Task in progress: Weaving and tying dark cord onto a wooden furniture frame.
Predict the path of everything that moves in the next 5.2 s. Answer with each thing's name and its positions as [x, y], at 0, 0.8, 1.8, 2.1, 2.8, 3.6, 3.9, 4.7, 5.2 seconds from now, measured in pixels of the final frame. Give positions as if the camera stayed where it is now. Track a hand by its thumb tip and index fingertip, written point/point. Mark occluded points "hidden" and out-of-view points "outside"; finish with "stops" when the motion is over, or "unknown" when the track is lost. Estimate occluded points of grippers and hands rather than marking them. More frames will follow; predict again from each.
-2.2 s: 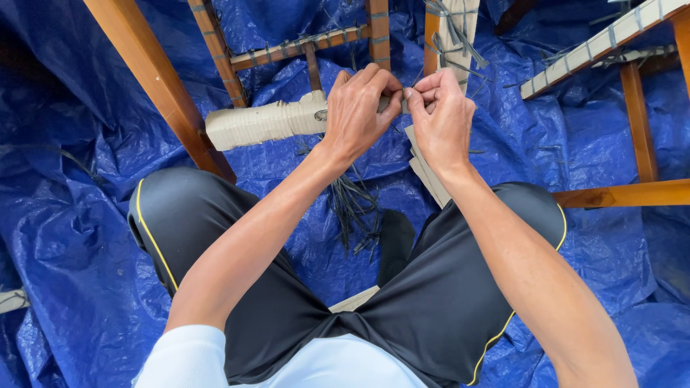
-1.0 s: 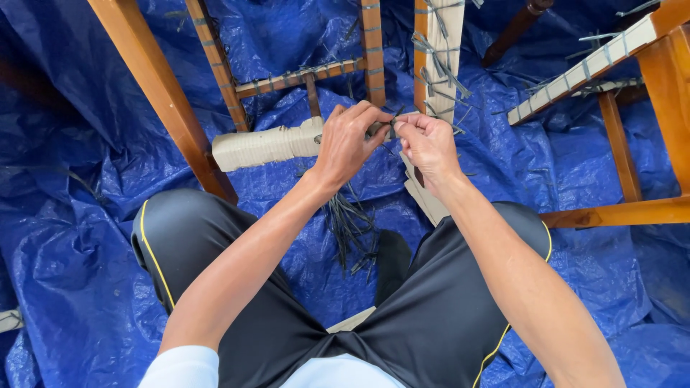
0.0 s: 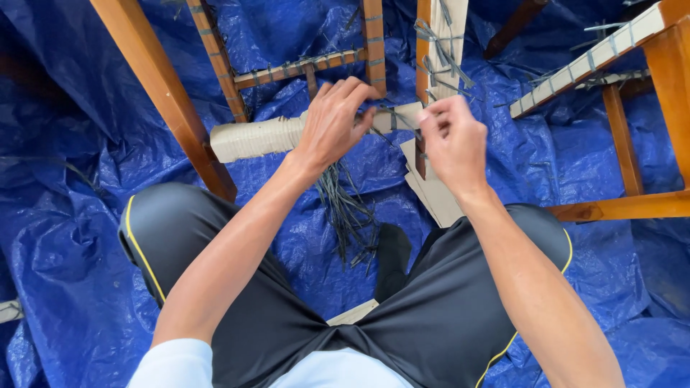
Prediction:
dark grey cord piece: hidden hidden [348, 204] [331, 164] [332, 241] [315, 162] [309, 157] [306, 123] [304, 149]
left hand: [372, 108]/[371, 98] [354, 211]/[352, 190] [340, 211]/[348, 191] [324, 160]/[331, 160] [304, 143]/[298, 124] [310, 146]/[303, 131] [308, 144]/[303, 128] [308, 121]/[305, 120] [304, 117]/[299, 116]
right hand: [422, 112]/[430, 113] [417, 119]/[422, 126] [389, 151]/[394, 151] [352, 156]/[346, 152] [351, 196]/[338, 206] [315, 146]/[313, 149] [322, 136]/[315, 147] [319, 136]/[311, 155] [315, 158]/[302, 168]

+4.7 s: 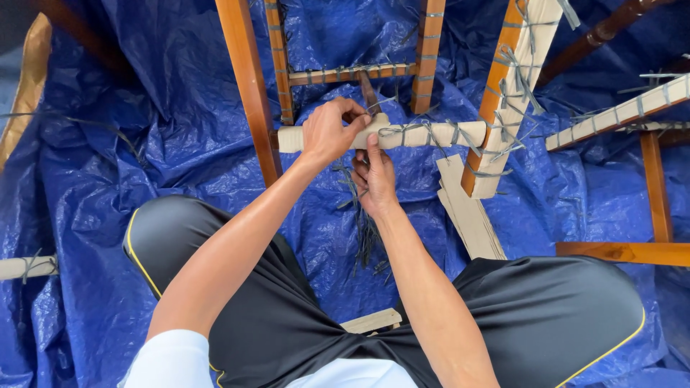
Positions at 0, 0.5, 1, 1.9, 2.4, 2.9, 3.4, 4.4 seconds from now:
dark grey cord piece: [364, 121] [356, 146] [358, 144] [367, 101] [364, 110] [366, 113] [363, 112] [370, 119]
left hand: [368, 120]/[363, 118] [365, 115]/[360, 114] [362, 119]/[360, 115] [371, 121]/[364, 117] [366, 107]/[364, 111] [360, 99]/[360, 102] [360, 87]/[358, 91] [363, 125]/[356, 90]
right hand: [376, 136]/[361, 153] [365, 157]/[348, 164] [368, 153]/[357, 161] [364, 75]/[371, 90] [375, 74]/[367, 88] [370, 111]/[368, 113] [366, 120]/[363, 117] [368, 99]/[366, 114]

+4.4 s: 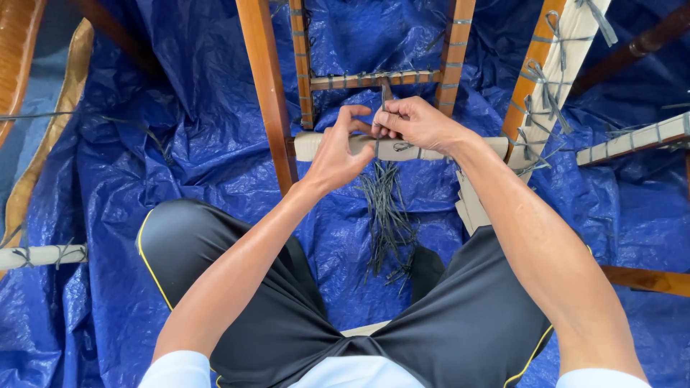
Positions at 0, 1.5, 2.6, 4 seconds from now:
left hand: [369, 144]/[364, 109] [370, 135]/[367, 133] [372, 168]/[372, 161] [369, 126]/[360, 125]
right hand: [376, 118]/[374, 132] [384, 127]/[382, 120] [393, 111]/[410, 118] [377, 142]/[374, 142]

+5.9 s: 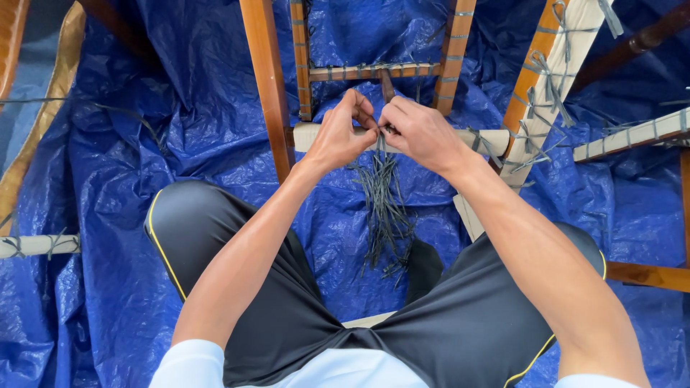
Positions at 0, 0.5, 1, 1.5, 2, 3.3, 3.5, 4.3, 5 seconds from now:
dark grey cord piece: hidden hidden hidden hidden hidden [360, 204] [366, 207] [376, 198] [357, 154]
left hand: [374, 130]/[364, 110] [374, 127]/[375, 122] [369, 128]/[364, 123] [365, 125]/[366, 121] [381, 215]/[384, 203] [358, 209]/[356, 207] [367, 203]/[369, 202] [362, 134]/[362, 111] [359, 130]/[346, 108]
right hand: [384, 136]/[389, 123] [386, 130]/[388, 120] [388, 141]/[395, 134] [387, 144]/[390, 129] [538, 108]/[531, 112] [539, 140]/[543, 149] [511, 144]/[509, 149] [374, 189]/[367, 196] [361, 142]/[359, 142]

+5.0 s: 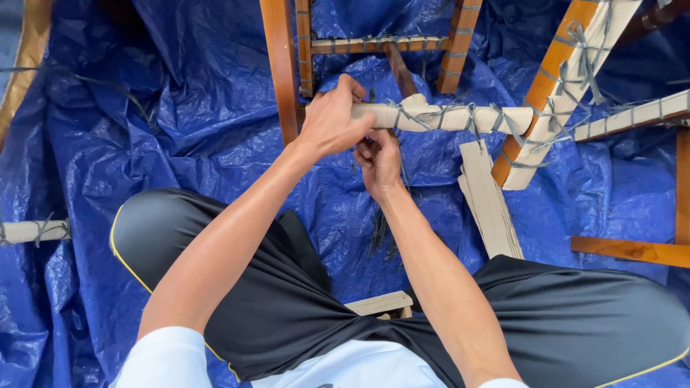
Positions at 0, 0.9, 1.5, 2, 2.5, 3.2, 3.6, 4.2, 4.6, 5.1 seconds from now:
dark grey cord piece: [367, 140] [368, 127] [373, 125] [377, 94] [378, 88] [373, 96] [371, 94] [376, 98] [374, 103] [372, 106]
left hand: [370, 115]/[357, 91] [380, 97]/[369, 96] [376, 97]/[373, 93] [376, 102]/[374, 98] [385, 100]/[380, 99] [373, 86]/[372, 88] [376, 76]/[375, 75] [365, 73]/[364, 72] [355, 95]/[350, 99] [374, 111]/[367, 76]
right hand: [372, 128]/[369, 127] [367, 153]/[356, 158] [387, 155]/[384, 162] [384, 62]/[392, 67] [380, 46]/[383, 56] [374, 96]/[374, 97] [372, 95]/[366, 94] [374, 92]/[372, 106] [376, 89]/[370, 102] [374, 97]/[375, 104]

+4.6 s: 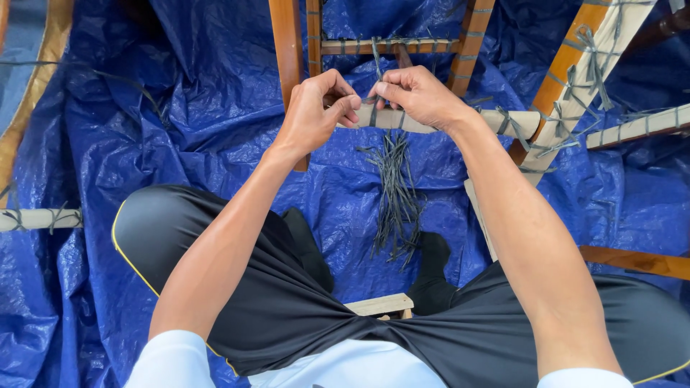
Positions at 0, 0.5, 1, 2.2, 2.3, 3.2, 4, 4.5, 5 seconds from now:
left hand: [355, 94]/[351, 99] [373, 111]/[368, 77] [364, 93]/[367, 82] [364, 136]/[359, 135] [365, 136]/[359, 138] [360, 119]/[353, 118] [372, 105]/[359, 94] [372, 112]/[363, 94] [356, 111]/[359, 103]
right hand: [376, 90]/[371, 102] [374, 97]/[376, 104] [374, 101]/[376, 92] [378, 74]/[391, 75] [378, 73]/[390, 72] [380, 91]/[383, 95] [379, 97]/[375, 103] stops

